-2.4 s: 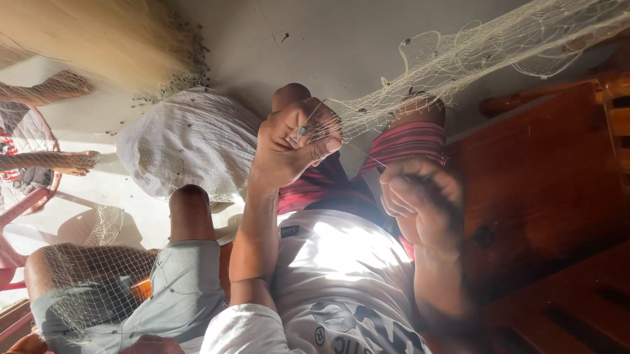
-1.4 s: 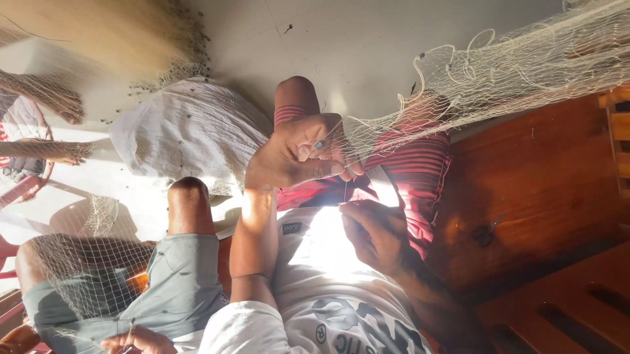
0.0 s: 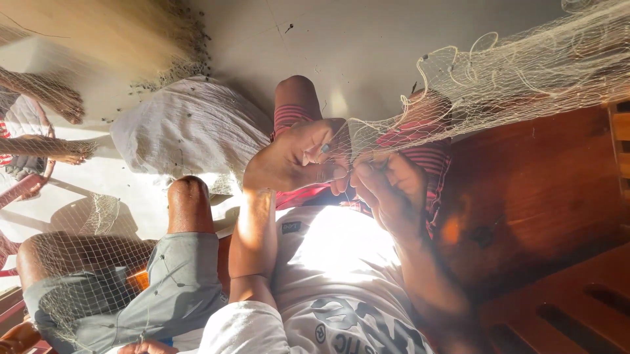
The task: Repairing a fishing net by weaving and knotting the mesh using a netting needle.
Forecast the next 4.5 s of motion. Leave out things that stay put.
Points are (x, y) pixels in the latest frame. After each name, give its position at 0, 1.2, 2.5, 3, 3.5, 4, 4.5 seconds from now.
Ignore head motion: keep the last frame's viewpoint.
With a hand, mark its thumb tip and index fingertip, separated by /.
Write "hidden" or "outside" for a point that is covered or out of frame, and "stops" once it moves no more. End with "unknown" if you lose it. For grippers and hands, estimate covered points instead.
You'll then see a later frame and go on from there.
white fishing net: (487, 88) (490, 84) (505, 64) (492, 40) (490, 48) (480, 40) (477, 51)
dark netting needle: hidden hidden hidden hidden (352, 165) (384, 138) (377, 135)
left hand: (350, 176)/(322, 167) (350, 165)/(325, 157) (345, 142)/(354, 115) (341, 111)/(327, 110) (338, 115)/(307, 114) (342, 116)/(311, 117) (341, 120)/(309, 121)
right hand: (361, 168)/(362, 167) (361, 216)/(355, 210) (335, 192)/(331, 186) (360, 175)/(356, 171) (357, 177)/(353, 173) (381, 140)/(373, 128) (372, 136)/(364, 123)

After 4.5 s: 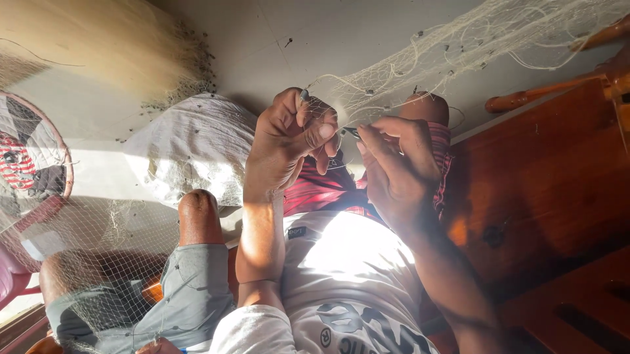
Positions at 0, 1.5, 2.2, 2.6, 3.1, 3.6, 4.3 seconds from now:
white fishing net: (458, 47) (456, 60) (446, 58) (443, 59) (438, 56) (435, 54) (442, 58)
dark netting needle: (366, 136) (380, 147) (382, 147) (387, 148) (410, 195) (395, 167) (359, 139)
left hand: (331, 124)/(301, 127) (332, 130)/(301, 136) (325, 134)/(296, 139) (324, 133)/(292, 140) (320, 128)/(290, 134) (322, 135)/(293, 137) (326, 147)/(297, 144)
right hand: (361, 137)/(351, 125) (349, 136)/(345, 145) (352, 139)/(351, 142) (355, 138)/(353, 139) (380, 184)/(379, 179) (394, 170)/(383, 146) (356, 133)/(337, 137)

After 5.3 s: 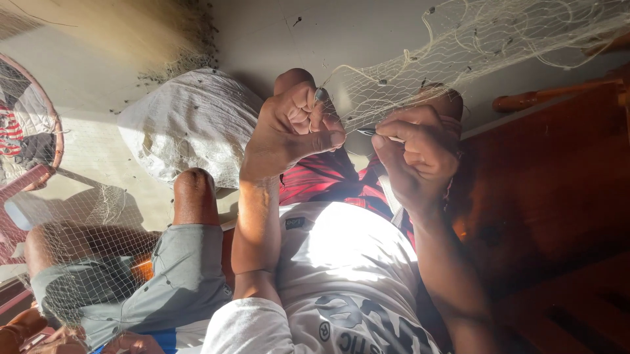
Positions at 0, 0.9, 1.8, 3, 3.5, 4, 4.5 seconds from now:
white fishing net: (477, 49) (479, 52) (484, 59) (483, 55) (483, 62) (481, 62) (478, 59)
dark netting needle: (378, 135) (362, 140) (344, 135) (351, 151) (355, 218) (376, 195) (392, 177)
right hand: (372, 128)/(376, 127) (364, 143)/(372, 139) (341, 135)/(340, 122) (352, 152)/(348, 141) (344, 206)/(341, 202) (401, 206)/(389, 199) (396, 184)/(381, 174)

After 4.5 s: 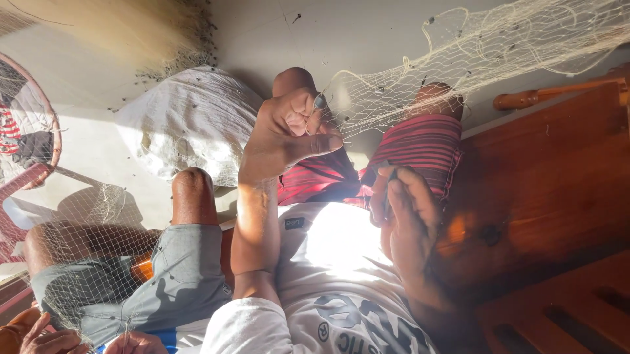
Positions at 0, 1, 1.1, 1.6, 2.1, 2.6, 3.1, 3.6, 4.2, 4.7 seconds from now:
white fishing net: (482, 57) (482, 63) (485, 63) (485, 95) (474, 39) (486, 20) (478, 43) (487, 60) (490, 52) (482, 66)
dark netting needle: (393, 177) (384, 204) (385, 214) (405, 186) (425, 157) (430, 145) (417, 137) (388, 134) (372, 136) (370, 150)
left hand: (343, 145)/(311, 135) (348, 154)/(323, 143) (347, 159)/(322, 147) (338, 172)/(322, 159) (334, 128)/(304, 122) (329, 103)/(287, 121) (332, 130)/(294, 132) (340, 145)/(313, 142) (340, 147)/(312, 141) (336, 148)/(311, 140)
right hand: (397, 184)/(382, 174) (367, 207)/(363, 191) (363, 208)/(361, 200) (345, 192)/(341, 186) (407, 161)/(406, 160) (412, 152)/(410, 149) (405, 135)/(394, 136) (367, 139)/(370, 149) (364, 150)/(359, 131) (348, 151)/(364, 146)

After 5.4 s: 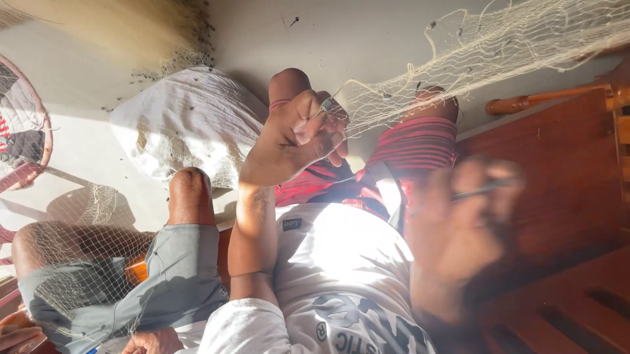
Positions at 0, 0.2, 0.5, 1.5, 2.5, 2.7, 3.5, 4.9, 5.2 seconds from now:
white fishing net: (482, 54) (484, 66) (485, 75) (480, 77) (480, 77) (478, 72) (481, 81) (492, 68) (494, 61)
dark netting needle: (480, 190) hidden hidden hidden hidden hidden hidden (350, 160) hidden
left hand: (338, 142)/(312, 135) (338, 152)/(314, 143) (340, 152)/(313, 149) (343, 151)/(315, 143) (336, 148)/(315, 146) (337, 148)/(318, 147) (340, 151)/(313, 148) stops
right hand: (469, 208)/(499, 169) (506, 173)/(524, 204) (383, 143)/(370, 144) (412, 260)/(425, 261) (399, 216)/(387, 211) (408, 222)/(396, 220) (410, 213)/(397, 209) (342, 188)/(333, 183) (357, 210)/(363, 196)

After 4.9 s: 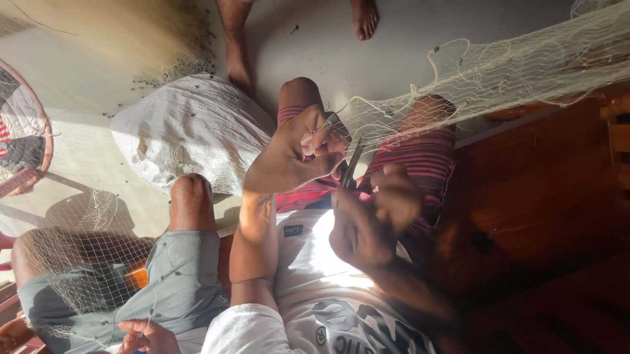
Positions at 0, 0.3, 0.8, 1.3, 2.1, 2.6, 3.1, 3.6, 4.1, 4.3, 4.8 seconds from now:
white fishing net: (487, 81) (489, 74) (496, 62) (497, 60) (489, 60) (490, 77) (487, 88) (488, 86) (483, 86) (483, 90) (485, 90)
dark netting needle: (351, 167) hidden hidden hidden (359, 168) (348, 187) (350, 197) (380, 191) hidden hidden hidden
left hand: (337, 154)/(316, 150) (342, 159)/(314, 151) (339, 142)/(312, 139) (336, 139)/(310, 132) (336, 144)/(309, 141) (340, 150)/(310, 147) (335, 168)/(310, 151) (341, 165)/(316, 158) (335, 162)/(310, 155) (335, 161)/(306, 157) (338, 164)/(314, 157)
right hand: (344, 194)/(335, 189) (358, 216)/(364, 202) (350, 214)/(325, 226) (383, 142)/(373, 130) (354, 167)/(354, 155) (335, 211)/(332, 215) (339, 251)/(343, 265) (364, 186)/(360, 177) (339, 211)/(326, 208) (356, 232)/(351, 224) (373, 242)/(365, 231)

